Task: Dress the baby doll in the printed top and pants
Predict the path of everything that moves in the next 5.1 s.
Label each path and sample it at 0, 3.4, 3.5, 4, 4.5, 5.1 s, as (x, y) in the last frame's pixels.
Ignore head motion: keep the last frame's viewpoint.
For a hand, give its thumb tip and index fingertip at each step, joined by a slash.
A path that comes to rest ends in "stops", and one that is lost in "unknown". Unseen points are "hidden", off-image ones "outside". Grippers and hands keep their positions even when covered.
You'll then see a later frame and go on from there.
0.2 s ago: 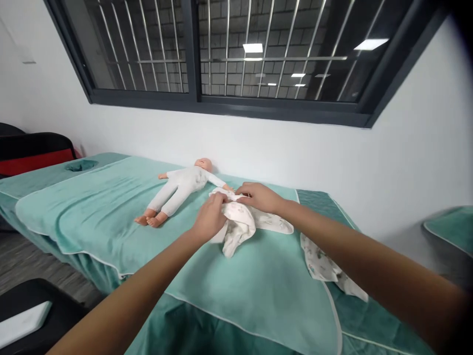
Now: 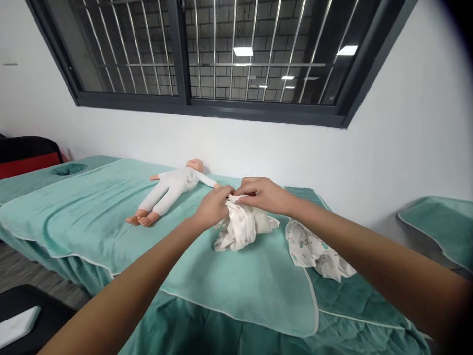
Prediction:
cream baby garment: (239, 223) (54, 297) stops
printed white baby top: (309, 247) (309, 247) (309, 247) (307, 240) (283, 216) (242, 214)
printed white baby pants: (337, 265) (337, 265) (337, 265) (315, 252) (290, 237) (307, 241)

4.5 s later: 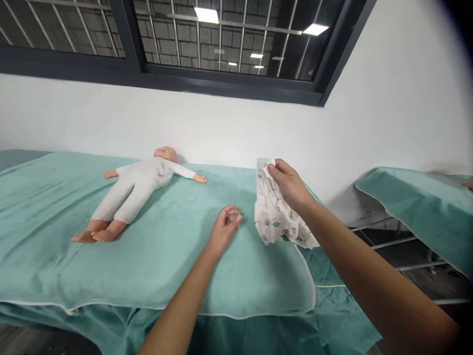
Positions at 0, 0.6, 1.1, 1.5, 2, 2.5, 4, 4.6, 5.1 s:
printed white baby top: (272, 202) (228, 205) (232, 207) (229, 165) (251, 216) (240, 231) (229, 225) (232, 232) (228, 226)
printed white baby pants: (302, 233) (305, 227) (311, 234) stops
left hand: (240, 217)/(237, 208) (209, 206)/(216, 202) (216, 206)/(221, 205) (206, 133)/(209, 131) (227, 236)/(227, 211) (245, 210)/(247, 217) (194, 192)/(191, 189) (215, 206)/(215, 198) (212, 203)/(213, 187)
right hand: (269, 167)/(267, 173) (265, 222)/(265, 209) (267, 218)/(270, 195) (233, 164)/(225, 153) (271, 199)/(253, 194) (252, 237)/(251, 218) (255, 193)/(255, 195) (232, 204)/(234, 201) (232, 202)/(236, 194)

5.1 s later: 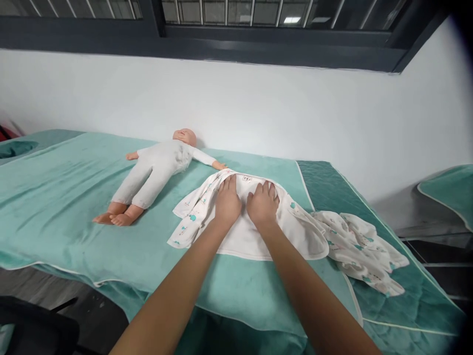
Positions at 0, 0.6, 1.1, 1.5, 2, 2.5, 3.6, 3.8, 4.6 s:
printed white baby top: (247, 219) (247, 211) (245, 204) (246, 207) (246, 206) (246, 208) (240, 207) stops
left hand: (232, 194)/(234, 176) (231, 186)/(227, 173) (237, 179)/(230, 170) (237, 181)/(230, 174) (238, 181)/(231, 177) (237, 182)/(231, 177) (220, 195)/(227, 187) (192, 202)/(196, 185) (184, 176)/(181, 170)
right hand: (255, 194)/(259, 186) (258, 183)/(258, 177) (252, 183)/(261, 170) (251, 185)/(261, 175) (251, 185)/(259, 177) (250, 187)/(250, 180) stops

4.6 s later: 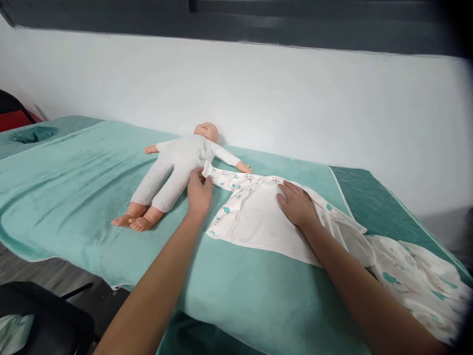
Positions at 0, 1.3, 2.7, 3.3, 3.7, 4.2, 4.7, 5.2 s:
printed white baby top: (266, 217) (273, 219) (277, 221) (276, 222) (274, 221) (271, 221) stops
left hand: (209, 176)/(206, 169) (225, 223)/(228, 221) (248, 245)/(252, 235) (253, 244)/(249, 227) (235, 228)/(238, 227) (208, 217)/(206, 209) (211, 224)/(218, 212) (227, 225)/(231, 223)
right hand: (280, 194)/(279, 185) (254, 185)/(262, 177) (270, 192)/(263, 181) (254, 184)/(254, 177) (258, 183)/(256, 182) (251, 189)/(247, 174) (247, 190)/(241, 182) (249, 190)/(245, 186)

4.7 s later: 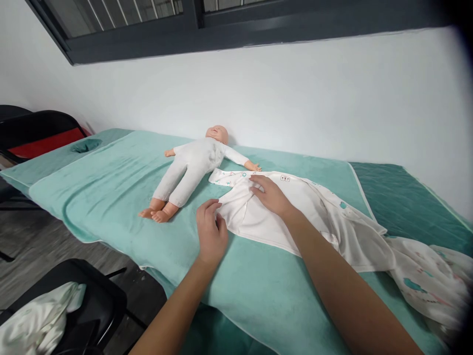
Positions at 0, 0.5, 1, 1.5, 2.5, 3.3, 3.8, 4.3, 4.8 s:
printed white baby top: (275, 219) (275, 219) (275, 219) (284, 213) (285, 211) (285, 213) (284, 212) (285, 210) (282, 209)
left hand: (217, 217)/(223, 206) (232, 219)/(236, 217) (232, 220)/(237, 217) (230, 217)/(235, 215) (229, 215)/(233, 212) stops
right hand: (253, 187)/(247, 179) (255, 187)/(252, 184) (253, 189)/(250, 182) (313, 184)/(310, 177) (352, 215)/(353, 213) (356, 237)/(338, 216) (364, 213)/(355, 215) (392, 190)/(383, 187) (380, 204)/(383, 200)

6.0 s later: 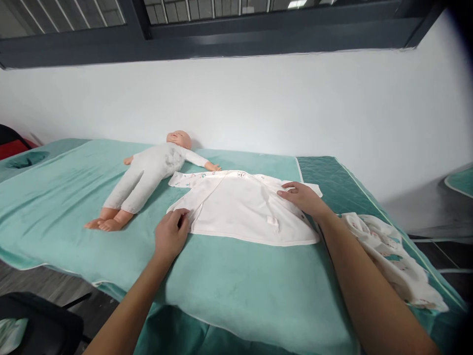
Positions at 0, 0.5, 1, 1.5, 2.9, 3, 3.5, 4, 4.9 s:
left hand: (185, 217)/(188, 213) (185, 217)/(188, 213) (199, 229)/(199, 234) (196, 222)/(196, 227) (198, 187)/(200, 190) (198, 188)/(200, 190) (197, 187)/(200, 190) (197, 187)/(199, 190) (201, 191)/(202, 188)
right hand: (279, 191)/(282, 189) (293, 187)/(293, 183) (274, 197)/(273, 201) (256, 239)/(266, 247) (256, 192)/(255, 182) (261, 192)/(261, 182) (275, 185)/(274, 185) (276, 185)/(275, 182) (270, 188)/(269, 183)

